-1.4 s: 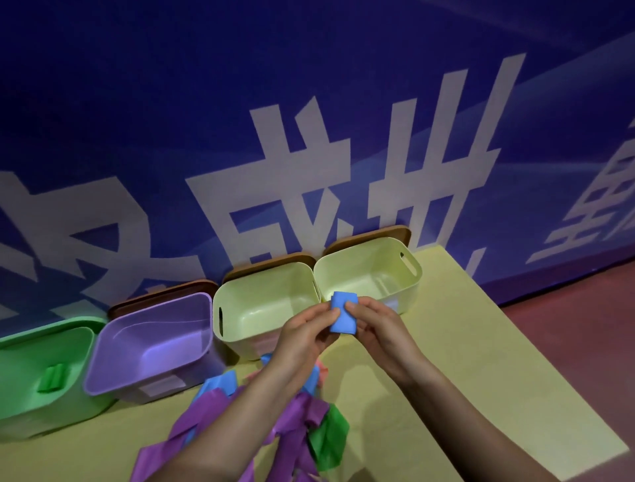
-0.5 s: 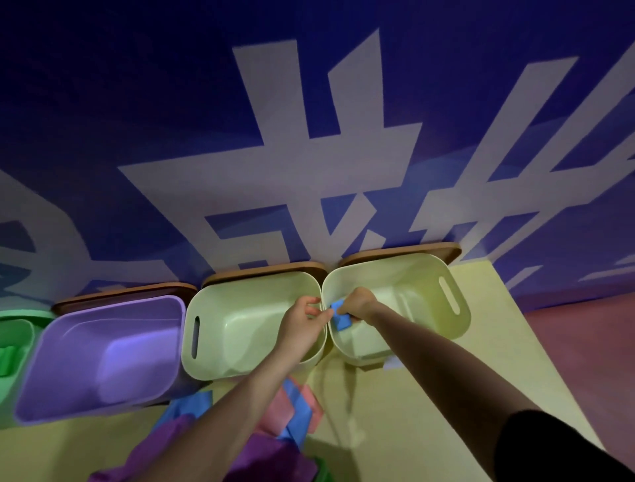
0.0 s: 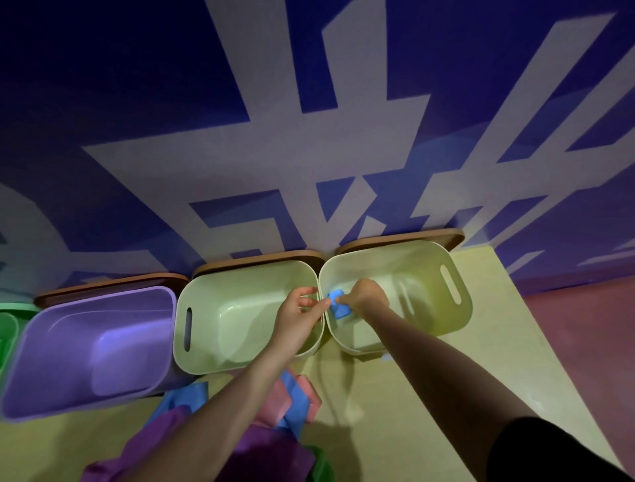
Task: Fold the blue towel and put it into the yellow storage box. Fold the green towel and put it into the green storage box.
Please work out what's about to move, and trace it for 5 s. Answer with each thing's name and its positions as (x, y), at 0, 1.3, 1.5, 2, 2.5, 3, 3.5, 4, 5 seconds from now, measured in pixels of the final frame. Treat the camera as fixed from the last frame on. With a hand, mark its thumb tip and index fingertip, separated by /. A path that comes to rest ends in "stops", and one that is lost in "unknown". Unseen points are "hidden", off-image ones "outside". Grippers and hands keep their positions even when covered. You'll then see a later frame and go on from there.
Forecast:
green towel strip: (319, 465) (319, 465) (319, 465) (319, 465) (319, 465) (319, 465) (319, 470) (318, 468) (307, 468)
purple towel strip: (276, 457) (276, 457) (276, 457) (276, 457) (276, 457) (276, 457) (287, 478) outside outside
left hand: (328, 297)/(317, 289) (307, 305)/(303, 299) (293, 322)/(294, 312) (249, 387)/(258, 378) outside outside outside (266, 480)/outside outside
right hand: (336, 297)/(355, 296) (360, 290)/(366, 304) (364, 288)/(363, 300) (353, 334)/(348, 341) (288, 480)/outside (303, 468)/(311, 467) (320, 481)/outside outside/(321, 466) (277, 460)/(281, 457)

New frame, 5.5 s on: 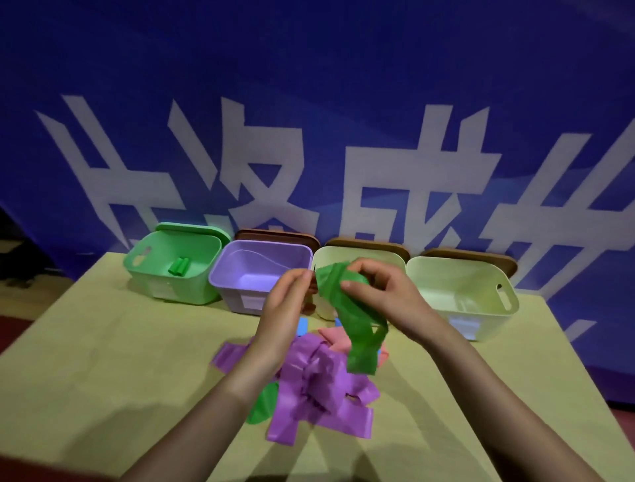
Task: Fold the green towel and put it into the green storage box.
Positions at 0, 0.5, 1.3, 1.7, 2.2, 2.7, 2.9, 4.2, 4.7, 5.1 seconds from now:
green towel strip: (357, 316) (310, 327) (220, 310) (209, 312) (193, 289) (188, 291) (177, 288) (215, 262) (198, 262) (210, 257)
left hand: (306, 273)/(319, 276) (278, 282)/(293, 282) (218, 269)/(225, 272) (202, 274)/(213, 274) (180, 261)/(188, 265) (188, 252)/(193, 248) (177, 242)/(190, 240) (178, 218)/(181, 214) (154, 210)/(161, 207) (155, 215)/(152, 215)
right hand: (338, 284)/(343, 287) (284, 277)/(283, 274) (233, 276)/(224, 258) (214, 273)/(220, 269) (204, 267)/(197, 271) (198, 250)/(199, 256) (194, 247)/(196, 249) (224, 296)/(223, 301) (224, 327)/(220, 329) (241, 306)/(247, 307)

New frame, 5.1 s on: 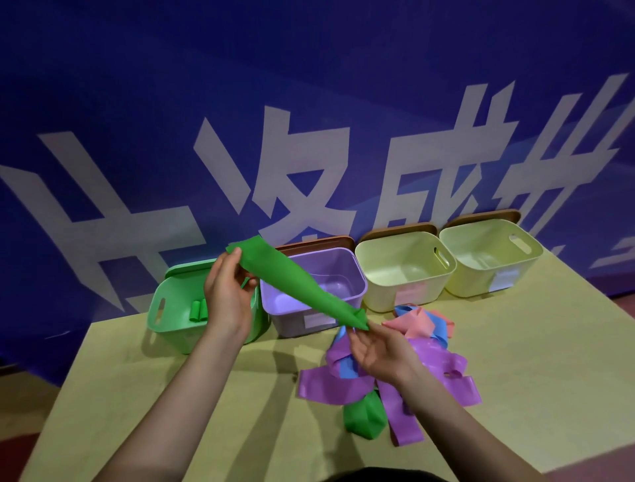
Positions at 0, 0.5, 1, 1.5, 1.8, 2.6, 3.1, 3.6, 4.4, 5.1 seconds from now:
green towel strip: (298, 282) (315, 287) (313, 285) (318, 282) (313, 287) (324, 281) (310, 283) (325, 300) (377, 308) (356, 301)
left hand: (239, 251)/(243, 252) (248, 255)/(252, 257) (249, 252)/(253, 248) (254, 245)/(259, 240) (245, 250)/(249, 244) (246, 244)/(252, 236) (304, 256)/(313, 247) (306, 264)/(316, 257) (331, 371)/(332, 377) (342, 281)/(358, 281)
right hand: (351, 322)/(351, 321) (389, 316)/(379, 309) (389, 326)/(381, 321) (384, 324)/(376, 317) (390, 314)/(386, 321) (394, 308)/(389, 311) (365, 304)/(353, 304) (324, 251)/(327, 254) (427, 237)/(429, 240) (354, 259)/(357, 261)

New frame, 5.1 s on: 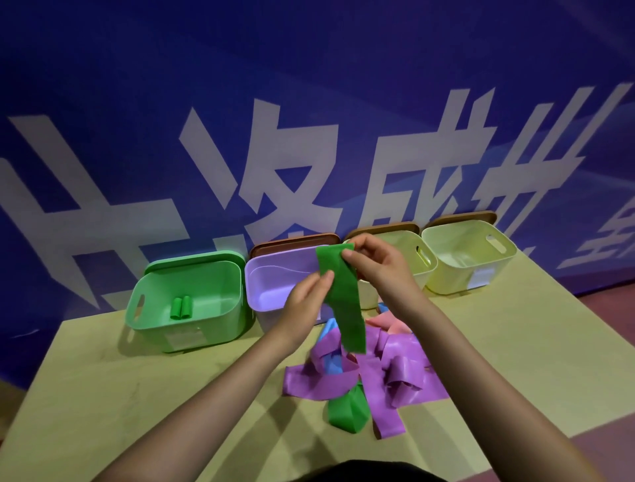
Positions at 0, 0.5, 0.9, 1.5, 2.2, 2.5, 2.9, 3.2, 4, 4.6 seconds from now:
green towel strip: (344, 294) (328, 322) (325, 323) (333, 318) (331, 316) (330, 333) (331, 331) (333, 323) (326, 320) (325, 327)
left hand: (331, 274)/(346, 274) (315, 278)/(333, 276) (317, 275)/(334, 280) (326, 281)/(338, 294) (318, 285)/(327, 298) (328, 287)/(332, 302) (322, 287)/(334, 297) (323, 296)/(334, 298) (322, 293)/(330, 287) (328, 288)/(326, 297)
right hand: (342, 253)/(346, 254) (345, 270)/(332, 265) (345, 279)/(330, 273) (336, 291)/(339, 295) (332, 281)/(334, 293) (334, 290)/(341, 299) (333, 297)/(334, 293) (337, 292)/(334, 286) (339, 286)/(331, 292) (334, 296)/(340, 305)

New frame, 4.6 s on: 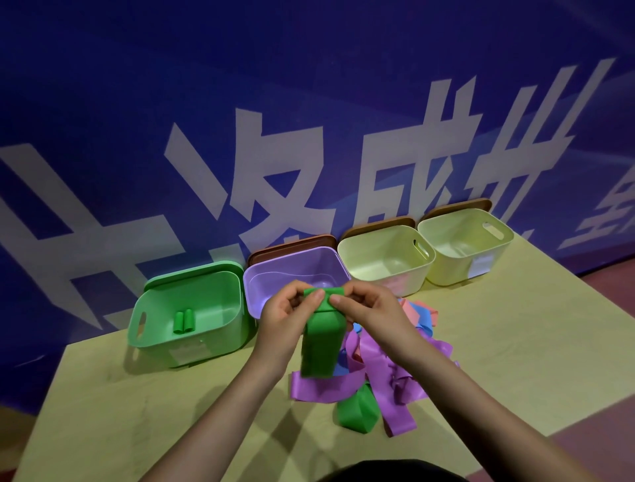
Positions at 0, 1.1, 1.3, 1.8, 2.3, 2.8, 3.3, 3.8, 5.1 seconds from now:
green towel strip: (323, 331) (324, 323) (320, 323) (321, 332) (327, 323) (318, 319) (316, 325) (323, 324) (318, 316)
left hand: (323, 291)/(322, 300) (312, 292)/(323, 289) (315, 290)/(323, 289) (317, 288)/(316, 302) (326, 302)/(335, 296) (306, 290)/(323, 289) (305, 288)/(321, 290) (313, 292)/(324, 293) (327, 315)/(328, 302)
right hand: (331, 299)/(337, 307) (345, 292)/(322, 275) (332, 289)/(326, 290) (329, 290)/(334, 299) (334, 283)/(332, 285) (334, 290)/(321, 276) (338, 304)/(311, 294) (329, 293)/(335, 299) (331, 278)/(333, 287)

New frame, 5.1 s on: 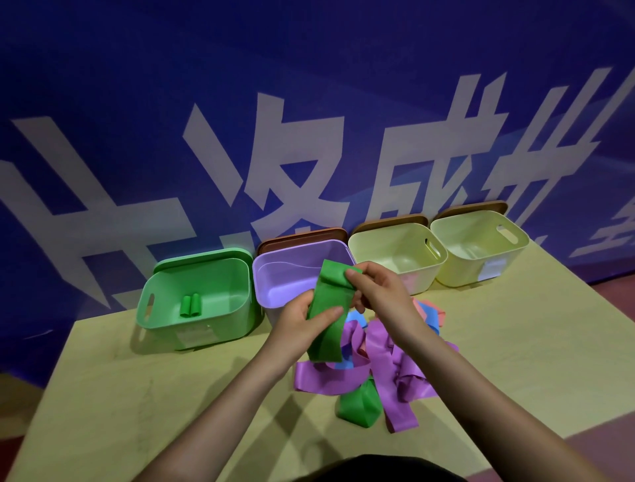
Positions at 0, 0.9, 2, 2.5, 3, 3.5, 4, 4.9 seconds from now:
left hand: (339, 309)/(342, 296) (334, 287)/(349, 295) (323, 282)/(339, 283) (334, 286)/(339, 295) (340, 286)/(349, 289) (324, 280)/(347, 286) (330, 286)/(344, 287) (333, 286)/(347, 287)
right hand: (346, 272)/(348, 281) (354, 277)/(348, 270) (349, 289)/(337, 270) (344, 293)/(342, 292) (346, 281)/(344, 273) (352, 286)/(340, 254) (341, 287)/(341, 294) (351, 293)/(344, 282)

